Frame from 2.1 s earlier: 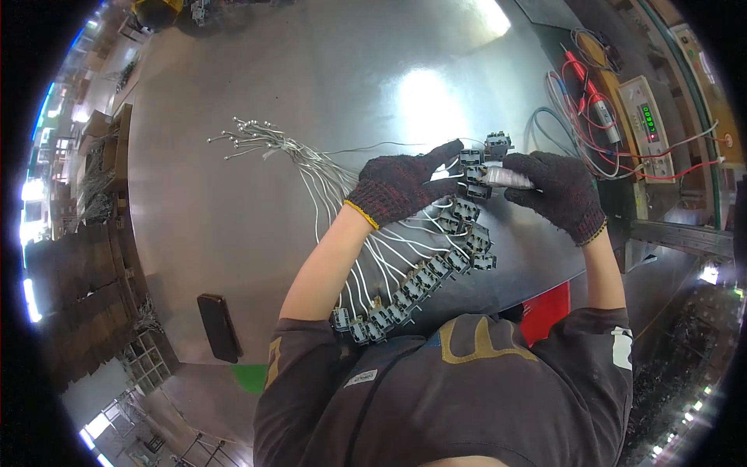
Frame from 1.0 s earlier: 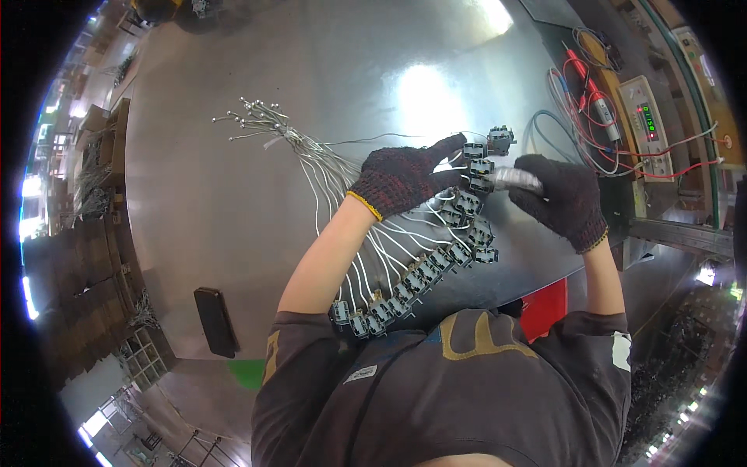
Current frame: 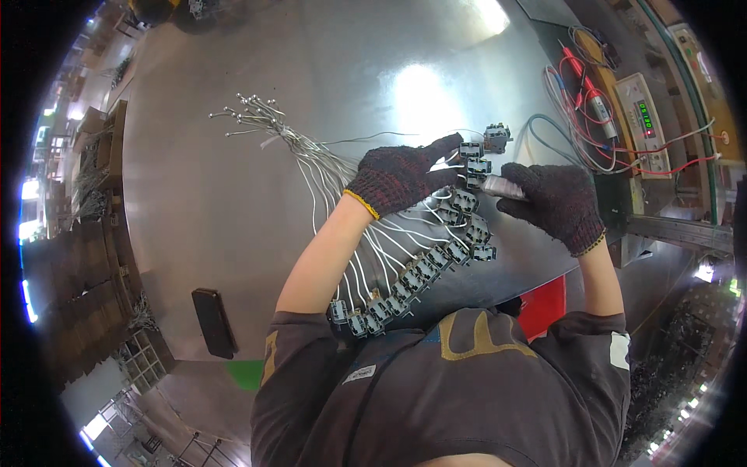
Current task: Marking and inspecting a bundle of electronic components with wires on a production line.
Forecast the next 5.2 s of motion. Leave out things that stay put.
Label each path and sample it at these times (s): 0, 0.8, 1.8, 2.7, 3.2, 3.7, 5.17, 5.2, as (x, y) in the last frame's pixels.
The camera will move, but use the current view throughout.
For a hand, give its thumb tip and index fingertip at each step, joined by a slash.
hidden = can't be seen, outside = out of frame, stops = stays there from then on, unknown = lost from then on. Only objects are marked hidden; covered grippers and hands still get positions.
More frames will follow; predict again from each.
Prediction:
taped test plug with gray cord: (503, 188) (503, 188) (505, 188) (491, 222) (491, 222) (487, 240) (517, 236) (519, 240)
left hand: (458, 181)/(455, 136) (457, 181)/(453, 135) (455, 181)/(454, 135) (453, 180)/(454, 135) (453, 179)/(453, 135) (453, 179)/(452, 137) (447, 178)/(440, 153) (447, 177)/(440, 154)
right hand: (502, 202)/(511, 178) (502, 202)/(511, 177) (506, 205)/(511, 179) (488, 236)/(494, 204) (495, 235)/(493, 203) (484, 250)/(491, 221) (504, 251)/(516, 215) (505, 254)/(517, 219)

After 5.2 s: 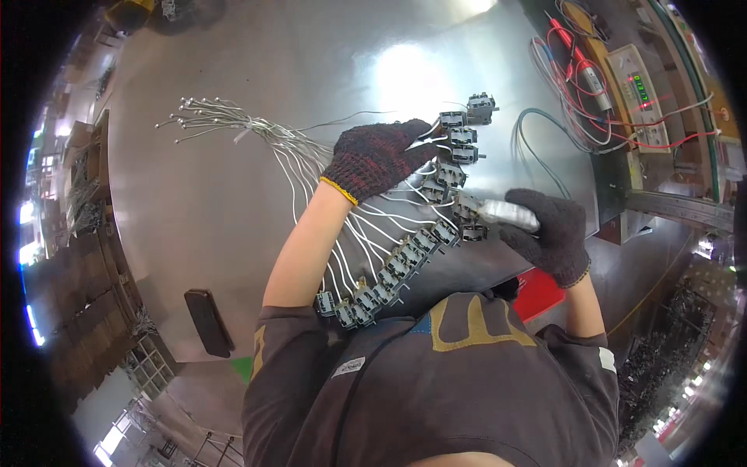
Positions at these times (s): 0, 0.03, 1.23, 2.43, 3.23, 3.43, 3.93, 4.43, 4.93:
bundle of gray switches with wires: (370, 210) (371, 210) (370, 210) (369, 211) (364, 206) (354, 202) (360, 204) (360, 204) (338, 189)
taped test plug with gray cord: (509, 215) (512, 219) (491, 227) (506, 239) (500, 214) (502, 198) (471, 205) (469, 204) (478, 213)
left hand: (431, 156)/(424, 131) (431, 156)/(423, 132) (429, 153)/(420, 130) (423, 153)/(421, 137) (413, 145)/(400, 119) (394, 132)/(377, 109) (375, 154)/(361, 108) (358, 273)/(378, 227) (363, 283)/(391, 222)
right hand: (495, 232)/(507, 193) (497, 234)/(509, 196) (492, 238)/(497, 209) (504, 256)/(509, 220) (506, 222)/(497, 194) (495, 215)/(497, 180) (465, 219)/(475, 186) (469, 216)/(475, 187) (470, 232)/(477, 193)

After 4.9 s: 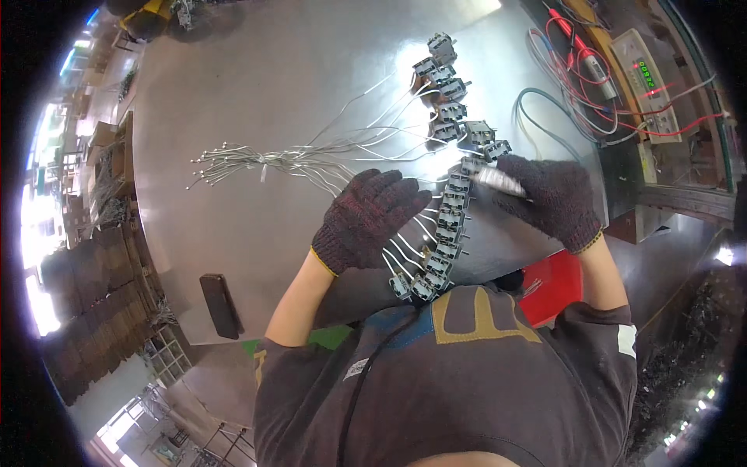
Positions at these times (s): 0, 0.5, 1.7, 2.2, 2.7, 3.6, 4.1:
bundle of gray switches with wires: (381, 160) (381, 159) (368, 151) (368, 147) stops
taped test plug with gray cord: (501, 181) (487, 193) (483, 194) (482, 196) (486, 194) (481, 204) (484, 206)
left hand: (398, 251)/(426, 191) (403, 251)/(430, 192) (411, 239)/(422, 178) (409, 234)/(421, 177) (406, 231)/(422, 174) (413, 237)/(428, 177) (416, 235)/(429, 181)
right hand: (494, 197)/(499, 165) (486, 204)/(491, 178) (481, 206)/(481, 172) (487, 199)/(477, 175) (482, 209)/(482, 176) (486, 215)/(483, 186) (483, 222)/(484, 190)

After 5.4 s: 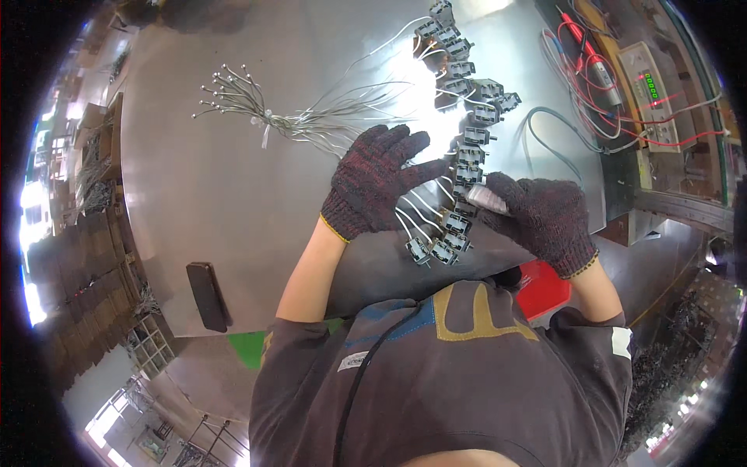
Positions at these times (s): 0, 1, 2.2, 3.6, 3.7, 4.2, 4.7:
taped test plug with gray cord: (488, 200) (491, 203) (492, 219) (493, 216) (493, 217) (487, 219) (502, 231)
left hand: (423, 212)/(444, 163) (426, 213)/(443, 162) (425, 214)/(446, 159) (424, 205)/(440, 142) (422, 206)/(440, 142) (419, 209)/(439, 138) (422, 206)/(438, 133)
right hand: (483, 212)/(492, 183) (488, 216)/(491, 185) (490, 233)/(497, 200) (483, 232)/(491, 196) (483, 232)/(491, 197) (488, 228)/(486, 196) (493, 245)/(504, 211)

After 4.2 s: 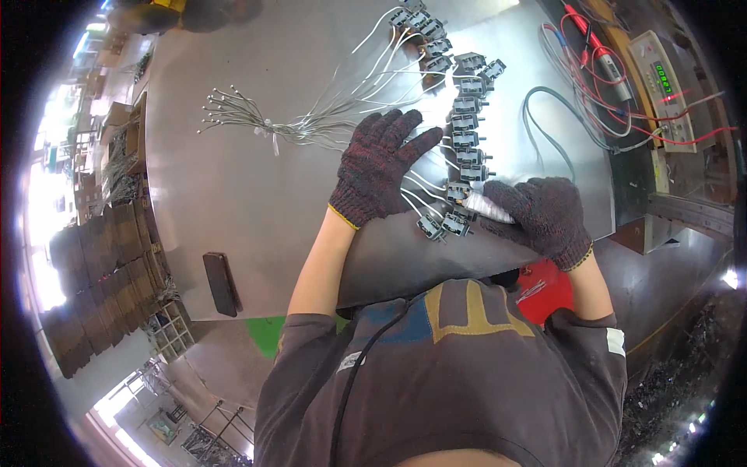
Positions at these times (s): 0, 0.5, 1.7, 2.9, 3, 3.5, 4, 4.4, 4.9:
taped test plug with gray cord: (488, 208) (500, 219) (500, 224) (488, 239) (489, 240) (492, 236) (469, 245) (468, 240) (467, 236)
left hand: (425, 198)/(440, 131) (428, 195)/(438, 126) (439, 189)/(428, 119) (442, 188)/(432, 118) (442, 189)/(432, 119) (443, 191)/(434, 119) (448, 188)/(437, 119) (452, 189)/(437, 118) (447, 182)/(440, 117)
right hand: (488, 217)/(487, 186) (490, 232)/(502, 199) (490, 238)/(501, 208) (483, 252)/(490, 216) (485, 251)/(491, 216) (488, 250)/(494, 214) (457, 256)/(475, 228) (454, 249)/(473, 226) (459, 246)/(466, 229)

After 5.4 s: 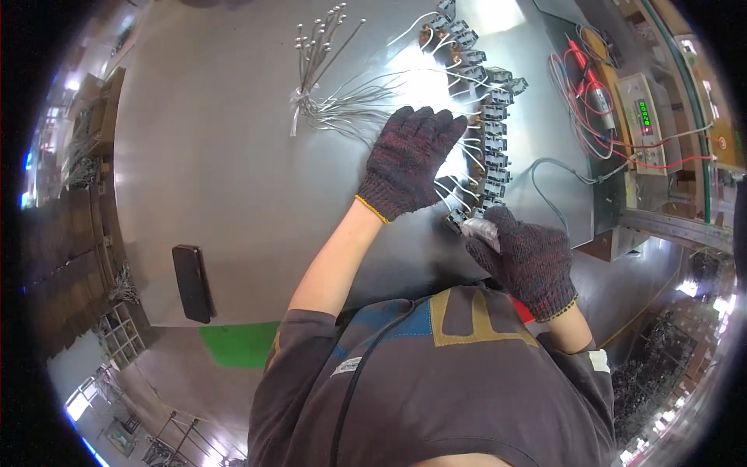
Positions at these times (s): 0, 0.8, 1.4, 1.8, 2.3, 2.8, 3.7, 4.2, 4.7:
bundle of gray switches with wires: (410, 100) (414, 100) (412, 101) (412, 100) (408, 116) (394, 112) (349, 154) (350, 157) (352, 160)
taped test plug with gray cord: (482, 231) (503, 235) (500, 235) (505, 234) (531, 166) (537, 161) (548, 152) stops
left hand: (450, 179)/(461, 119) (447, 176)/(459, 121) (445, 177)/(459, 122) (447, 175)/(459, 121) (377, 202)/(378, 160) (313, 86)/(294, 75) (298, 53)/(302, 53) (295, 53)/(300, 55) (288, 53)/(298, 58)
right hand: (471, 245)/(479, 224) (499, 248)/(509, 217) (498, 248)/(505, 218) (504, 244)/(513, 216) (529, 163)/(543, 134) (502, 105)/(504, 78) (450, 210)/(462, 189) (455, 217)/(464, 207) (436, 215)/(451, 204)

